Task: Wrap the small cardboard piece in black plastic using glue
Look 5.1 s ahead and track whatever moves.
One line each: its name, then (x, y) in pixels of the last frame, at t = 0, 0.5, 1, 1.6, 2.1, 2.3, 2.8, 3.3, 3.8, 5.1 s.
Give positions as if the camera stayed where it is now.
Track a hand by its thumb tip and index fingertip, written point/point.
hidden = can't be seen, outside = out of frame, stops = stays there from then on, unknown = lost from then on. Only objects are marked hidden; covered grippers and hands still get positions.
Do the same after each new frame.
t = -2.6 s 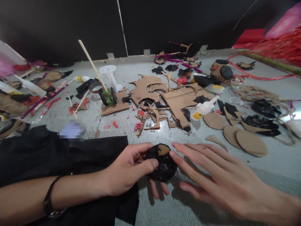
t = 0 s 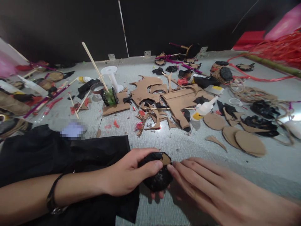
cardboard disc wrapped in black plastic: (158, 171) (158, 172) (158, 174) (157, 175) (157, 176) (157, 176) (158, 177) (158, 178) (160, 175) (153, 173)
left hand: (169, 162)/(166, 174) (169, 163)/(166, 174) (168, 164)/(165, 176) (169, 167)/(164, 179) (170, 167)/(163, 180) (170, 167)/(163, 180) (171, 168)/(164, 180) (171, 171)/(165, 183) (169, 166)/(167, 178) (169, 181)/(162, 183)
right hand: (202, 197)/(171, 175) (201, 200)/(170, 177) (207, 206)/(173, 181) (202, 209)/(169, 181) (194, 206)/(168, 181) (186, 203)/(168, 181) (184, 191)/(170, 177) (184, 195)/(167, 177) (199, 182)/(184, 178) (188, 190)/(171, 187)

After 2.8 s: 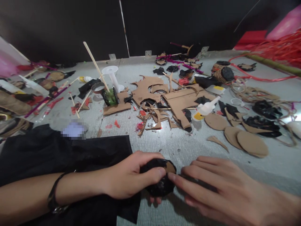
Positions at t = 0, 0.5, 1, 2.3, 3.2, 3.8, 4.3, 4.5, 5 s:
cardboard disc wrapped in black plastic: (159, 178) (160, 178) (162, 175) (155, 173) (153, 175) (153, 174) stops
left hand: (173, 168)/(166, 180) (173, 171)/(167, 184) (172, 166)/(168, 179) (172, 181)/(164, 184) (164, 193)/(159, 186) (162, 192)/(158, 185) (171, 195)/(160, 183) (170, 185)/(159, 184) (170, 192)/(159, 183)
right hand: (186, 191)/(171, 177) (187, 195)/(169, 177) (201, 183)/(186, 179) (191, 190)/(173, 187) (186, 206)/(167, 189) (184, 213)/(169, 189) (183, 201)/(166, 185) (182, 209)/(167, 183) (186, 169)/(190, 174)

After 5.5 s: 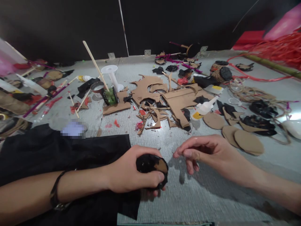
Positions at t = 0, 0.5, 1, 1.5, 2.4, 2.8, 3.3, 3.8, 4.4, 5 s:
left hand: (173, 190)/(160, 178) (174, 186)/(160, 177) (171, 178)/(160, 179) (174, 173)/(162, 175) (177, 174)/(166, 173) (176, 172)/(166, 170) stops
right hand: (181, 151)/(176, 158) (181, 150)/(172, 154) (185, 149)/(175, 154) (182, 151)/(178, 158) (183, 161)/(187, 166) (183, 152)/(176, 163) (187, 179)/(192, 174) (183, 160)/(179, 170) (184, 162)/(183, 167) (183, 162)/(183, 168)

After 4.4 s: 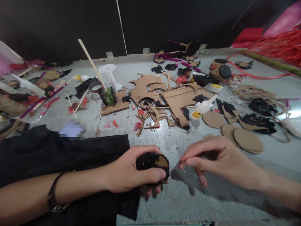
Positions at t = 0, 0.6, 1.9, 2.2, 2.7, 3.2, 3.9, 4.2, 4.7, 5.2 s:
cardboard disc wrapped in black plastic: (153, 167) (153, 166) (151, 165) (152, 165) (152, 165) (159, 164) (162, 171) (165, 175) (166, 177) (163, 172)
left hand: (174, 174)/(165, 172) (174, 172)/(165, 171) (170, 168)/(161, 168) (172, 170)/(163, 167) (170, 170)/(162, 166) (169, 188)/(165, 149) (166, 199)/(172, 142) (165, 209)/(175, 144) (166, 207)/(178, 145) (165, 199)/(172, 142)
right hand: (183, 162)/(182, 167) (182, 163)/(182, 169) (184, 152)/(178, 147) (184, 151)/(180, 155) (184, 155)/(180, 152) (196, 135)/(209, 159) (183, 150)/(176, 148) (178, 164)/(176, 163) (183, 159)/(187, 169) (187, 148)/(189, 158)

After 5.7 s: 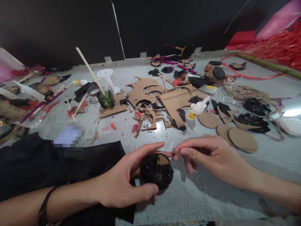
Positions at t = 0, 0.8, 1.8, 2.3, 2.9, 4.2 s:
cardboard disc wrapped in black plastic: (157, 171) (162, 168) (162, 165) (162, 165) (161, 165) (165, 172)
white glue bottle with yellow label: (198, 109) (198, 109) (198, 109) (194, 109) (201, 142) (195, 154)
left hand: (158, 195)/(166, 145) (150, 182)/(166, 147) (157, 192)/(168, 181) (157, 190)/(166, 178) (155, 187)/(164, 178) (161, 191)/(168, 186)
right hand: (177, 151)/(173, 159) (176, 155)/(177, 161) (207, 119)/(195, 99) (192, 117)/(184, 104) (191, 154)/(182, 128) (180, 156)/(193, 159)

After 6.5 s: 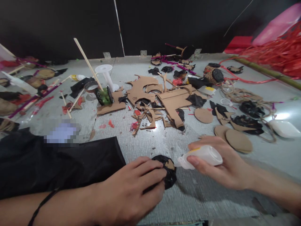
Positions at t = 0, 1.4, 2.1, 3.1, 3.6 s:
right hand: (187, 156)/(208, 172) (191, 159)/(202, 176) (192, 157)/(205, 175) (186, 157)/(203, 172) (186, 156)/(203, 170)

